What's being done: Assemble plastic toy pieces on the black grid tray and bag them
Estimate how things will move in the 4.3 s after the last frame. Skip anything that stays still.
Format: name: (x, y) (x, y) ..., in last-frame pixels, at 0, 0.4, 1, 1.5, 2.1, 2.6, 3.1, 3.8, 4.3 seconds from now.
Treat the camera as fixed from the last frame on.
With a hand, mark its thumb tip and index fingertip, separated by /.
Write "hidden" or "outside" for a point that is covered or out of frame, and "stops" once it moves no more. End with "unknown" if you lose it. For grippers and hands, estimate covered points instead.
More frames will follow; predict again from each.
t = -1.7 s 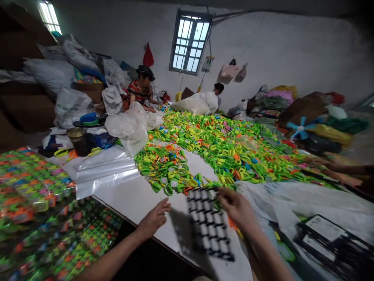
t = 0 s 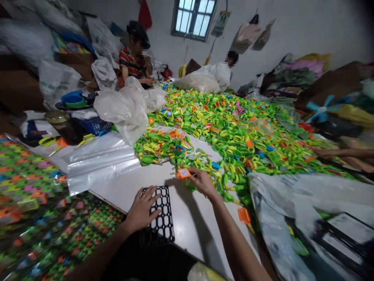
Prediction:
black grid tray: (158, 216) (160, 213) (163, 215) (163, 215) (163, 215) (160, 224) (154, 219) (158, 211) (155, 216)
orange toy piece with yellow stem: (183, 173) (180, 196) (174, 213) (170, 253) (171, 231) (163, 210) (146, 198) (156, 235) (161, 187)
left hand: (157, 208)/(161, 194) (154, 213)/(156, 199) (179, 209)/(180, 204) (173, 253)/(174, 253) (178, 235)/(180, 221) (155, 219)/(160, 197) (151, 201)/(149, 186) (158, 243)/(165, 225) (153, 226)/(152, 206)
right hand: (187, 173)/(184, 172) (189, 206)/(189, 207) (189, 220)/(185, 215) (187, 254)/(184, 256) (195, 247)/(189, 243) (173, 219)/(175, 221) (156, 203)/(156, 202) (168, 237)/(166, 237) (152, 194)/(154, 196)

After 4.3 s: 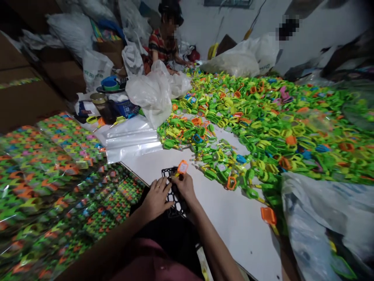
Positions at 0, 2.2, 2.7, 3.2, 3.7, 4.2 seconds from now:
black grid tray: (174, 193) (146, 164) (146, 164) (146, 164) (146, 164) (194, 193)
orange toy piece with yellow stem: (182, 168) hidden (148, 161) (138, 169) (162, 192) (152, 189)

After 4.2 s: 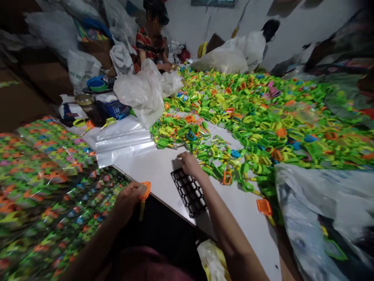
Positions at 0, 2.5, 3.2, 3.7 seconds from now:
black grid tray: (190, 191) (174, 190) (174, 190) (190, 195)
orange toy piece with yellow stem: (145, 191) (169, 193) (161, 196) (155, 198)
left hand: (142, 184)/(143, 191) (166, 202)/(170, 186) (161, 205)/(164, 195) (159, 197)/(160, 198)
right hand: (181, 161)/(177, 160) (168, 192)/(173, 187) (161, 191)/(167, 185) (188, 175)/(186, 173)

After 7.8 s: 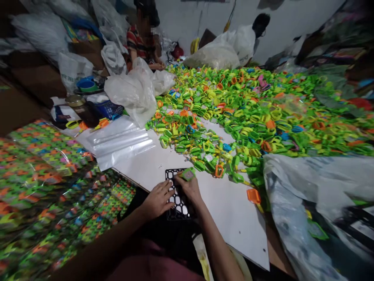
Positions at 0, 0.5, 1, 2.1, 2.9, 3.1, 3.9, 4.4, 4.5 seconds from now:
black grid tray: (178, 194) (178, 192) (181, 192) (182, 202) (180, 204) (182, 204) (178, 214) (179, 199) (178, 200)
green toy piece: (187, 175) (178, 168) (171, 163) (202, 171) (173, 169) (173, 168) (173, 174) (168, 166) (167, 166)
orange toy piece with yellow stem: (219, 171) (219, 171) (219, 171) (219, 171) (220, 169) (220, 169) (181, 179) (174, 166) (174, 167)
left hand: (174, 201)/(177, 190) (173, 197)/(176, 191) (150, 224)/(155, 213) (176, 177)/(181, 169) (181, 176)/(180, 166) (182, 175)/(181, 161) (183, 179)/(184, 166) (178, 171)/(177, 157) (180, 173)/(181, 157)

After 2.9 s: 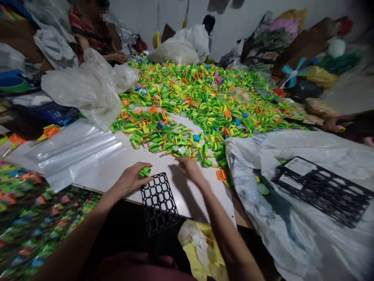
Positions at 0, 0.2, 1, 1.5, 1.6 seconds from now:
black grid tray: (159, 204) (160, 204) (158, 214) (157, 199) (156, 200)
orange toy piece with yellow stem: (192, 160) (192, 159) (158, 178) (147, 167) (147, 169)
left hand: (154, 177)/(153, 166) (153, 175)/(152, 161) (156, 178)/(156, 165) (150, 172)/(148, 158) (151, 173)/(151, 157)
right hand: (179, 164)/(174, 161) (198, 153)/(193, 153) (152, 179)/(149, 178) (183, 142)/(177, 139) (182, 140)/(178, 140)

